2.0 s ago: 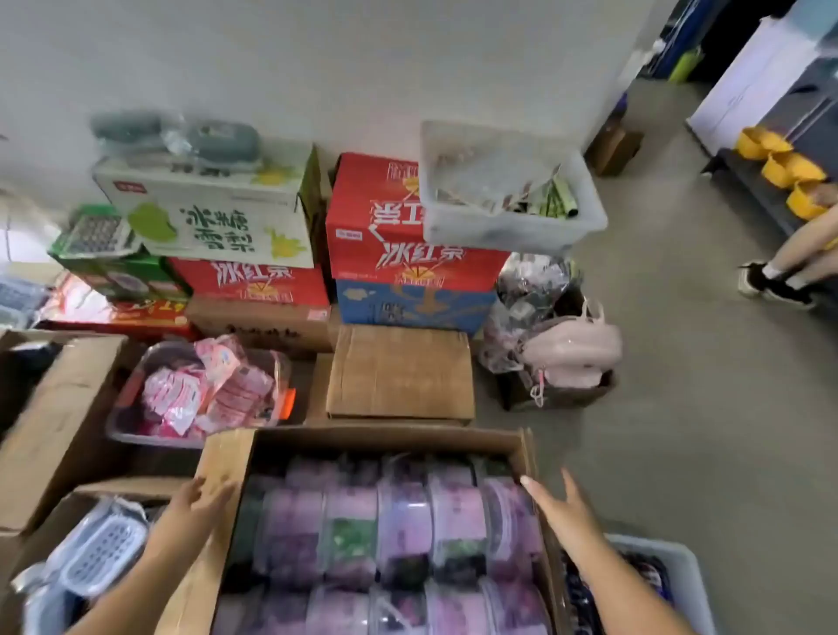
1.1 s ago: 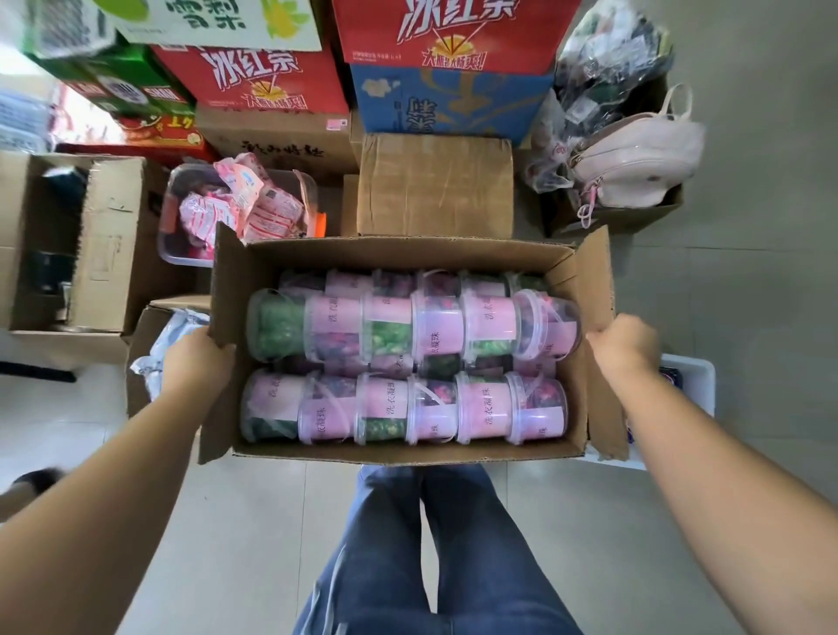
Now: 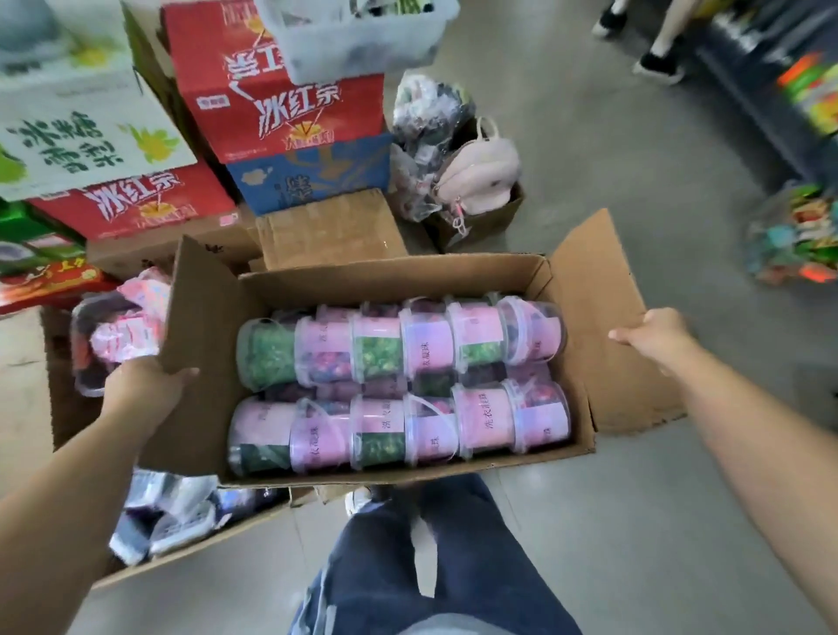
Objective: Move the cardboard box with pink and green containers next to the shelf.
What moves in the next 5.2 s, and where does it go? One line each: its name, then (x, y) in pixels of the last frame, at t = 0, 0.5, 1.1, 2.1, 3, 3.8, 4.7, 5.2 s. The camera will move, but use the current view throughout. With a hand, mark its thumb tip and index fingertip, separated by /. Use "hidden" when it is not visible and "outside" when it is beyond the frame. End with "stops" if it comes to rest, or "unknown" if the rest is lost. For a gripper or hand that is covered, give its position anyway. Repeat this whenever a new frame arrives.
open cardboard box of tubs: (403, 373) (631, 436) outside outside outside outside outside outside
pink-labelled tub of green pods: (483, 419) (702, 552) outside outside outside outside outside outside
pink-labelled tub of pink and blue pods: (530, 330) (789, 493) outside outside outside outside outside outside
pink-labelled tub of green pods: (477, 334) (748, 467) outside outside outside outside outside outside
pink-labelled tub of pink and blue pods: (538, 412) (749, 582) outside outside outside outside outside outside
pink-labelled tub of green pods: (378, 431) (595, 485) outside outside outside outside outside outside
pink-labelled tub of pink and blue pods: (427, 340) (679, 426) outside outside outside outside outside outside
left hand: (195, 367)/(168, 381) (477, 303)/(445, 292) outside/(813, 409) outside outside outside outside outside
right hand: (607, 332)/(632, 326) outside outside outside outside outside outside outside

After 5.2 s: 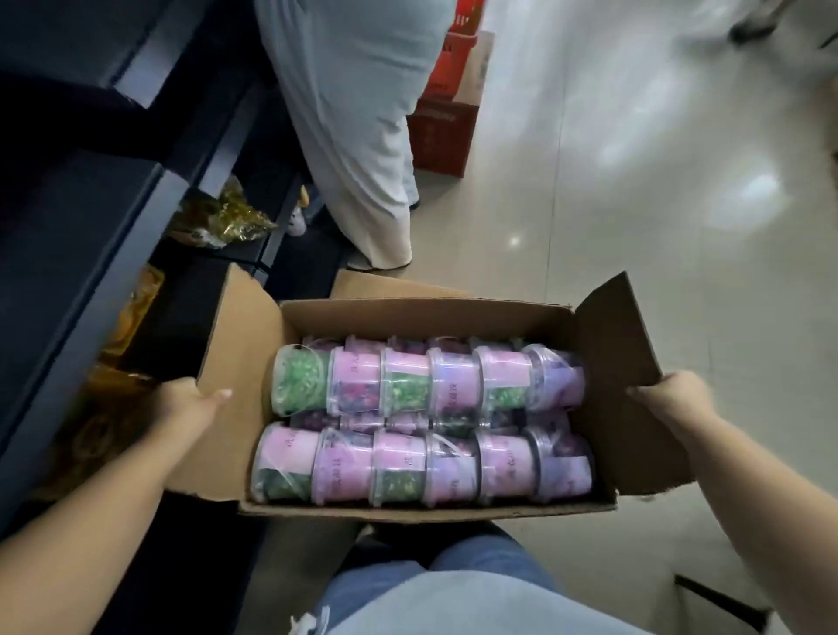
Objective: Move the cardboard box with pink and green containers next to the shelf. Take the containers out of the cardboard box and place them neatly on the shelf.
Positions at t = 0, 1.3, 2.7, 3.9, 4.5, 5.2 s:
open cardboard box of tubs: (426, 408) (419, 327) (405, 323) stops
pink-labelled tub of green pods: (505, 465) (459, 331) (473, 373) (436, 324) (420, 281) hidden
pink-labelled tub of pink and blue pods: (555, 378) (511, 291) (521, 324) (477, 357) (476, 313) hidden
pink-labelled tub of green pods: (504, 380) (481, 310) (492, 302) (492, 302) (492, 302) hidden
pink-labelled tub of pink and blue pods: (563, 465) (499, 342) (509, 365) (509, 365) (509, 365) hidden
pink-labelled tub of green pods: (398, 467) (388, 370) stops
pink-labelled tub of pink and blue pods: (453, 382) (444, 308) (446, 315) stops
left hand: (228, 391)/(203, 398) (241, 283)/(213, 270) (478, 382)/(452, 367) (434, 320)/(417, 299) (429, 279)/(380, 287) unknown
right hand: (627, 394)/(642, 409) (581, 347)/(594, 359) (516, 351)/(529, 306) (469, 346)/(482, 368) (478, 305)/(473, 331) outside

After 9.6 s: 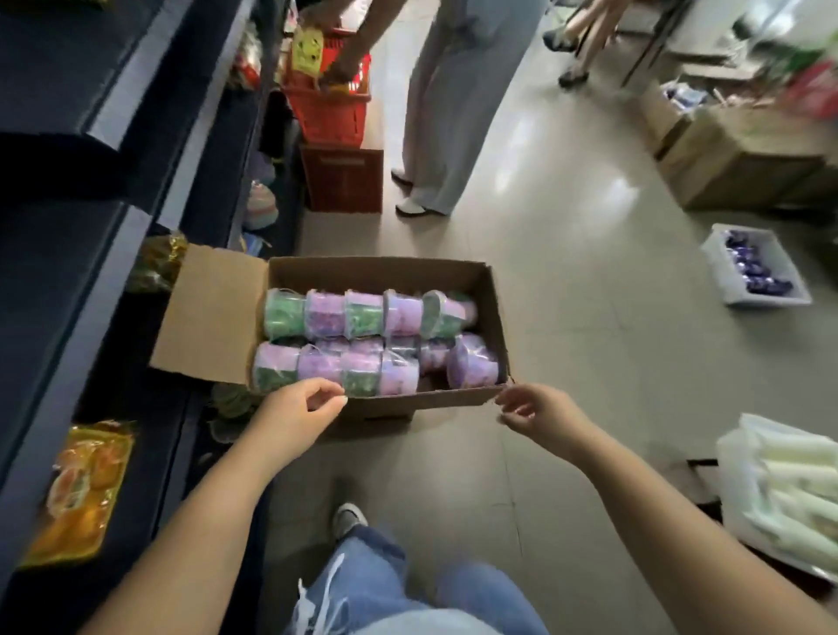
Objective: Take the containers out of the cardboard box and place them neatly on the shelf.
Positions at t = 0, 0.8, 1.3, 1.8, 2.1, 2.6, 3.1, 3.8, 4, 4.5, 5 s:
pink-labelled tub of green pods: (446, 314) (446, 314) (442, 307) (452, 299) (435, 304) (369, 350) (372, 332) (340, 281) (309, 264) outside hidden
pink-labelled tub of pink and blue pods: (471, 363) (471, 363) (470, 361) (483, 319) (488, 298) (450, 330) (423, 333) (399, 266) (377, 230) (170, 237) hidden
left hand: (344, 394)/(348, 392) (413, 331)/(412, 335) (450, 282)/(428, 323) (450, 290)/(446, 307) (428, 294)/(427, 307) (364, 329)/(327, 347) (361, 316)/(351, 331) (349, 269)/(317, 283) (332, 246)/(259, 270) unknown
right hand: (496, 418)/(493, 408) (468, 339)/(467, 326) (463, 366)/(457, 349) (484, 331)/(479, 314) (485, 295)/(482, 299) (442, 312)/(445, 331) (429, 308)/(417, 336) (402, 258)/(394, 278) (377, 219)/(356, 235) (215, 204)/(34, 223) unknown

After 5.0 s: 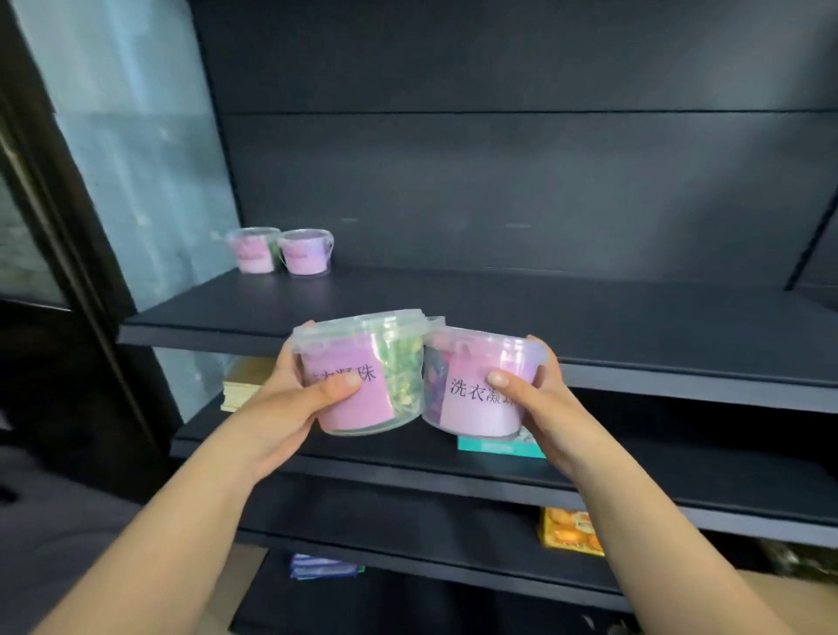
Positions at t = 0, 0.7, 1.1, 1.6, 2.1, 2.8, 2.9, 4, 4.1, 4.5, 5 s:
pink-labelled tub of green pods: (364, 372) (354, 275) (353, 263) (361, 260) (361, 257) stops
pink-labelled tub of pink and blue pods: (482, 381) (428, 271) (420, 259) stops
left hand: (355, 410)/(341, 318) (362, 279)/(337, 251) (362, 272)/(334, 241) (372, 268)/(349, 250) (370, 265)/(350, 247) (458, 318)/(465, 315) (543, 393)/(553, 397) outside outside outside outside
right hand: (485, 386)/(497, 337) (418, 279)/(445, 244) (415, 277)/(443, 241) (407, 267)/(428, 251) (411, 267)/(430, 247) (520, 367)/(519, 341) (616, 475)/(620, 459) outside outside outside outside

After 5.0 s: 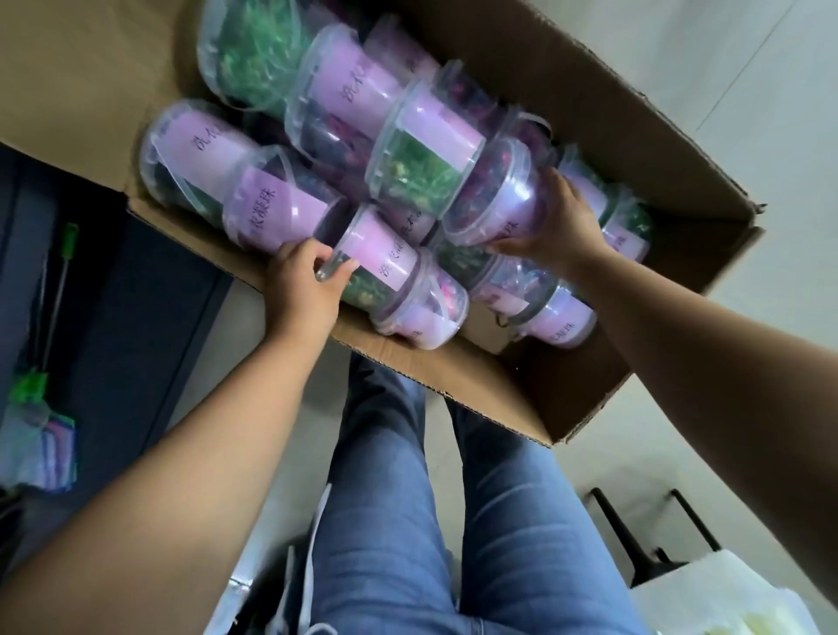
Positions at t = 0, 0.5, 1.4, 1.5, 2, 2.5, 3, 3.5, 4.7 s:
pink-labelled tub of green pods: (373, 258) (424, 253) (399, 145) (382, 153) (110, 208) hidden hidden hidden hidden
pink-labelled tub of pink and blue pods: (495, 194) (601, 248) (554, 154) (538, 149) hidden hidden hidden hidden hidden
left hand: (350, 259)/(330, 258) (372, 260)/(363, 223) (410, 117)/(347, 97) (400, 124)/(366, 123) unknown
right hand: (487, 243)/(536, 161) (579, 259)/(602, 250) (542, 156)/(526, 156) (516, 147)/(505, 157) unknown

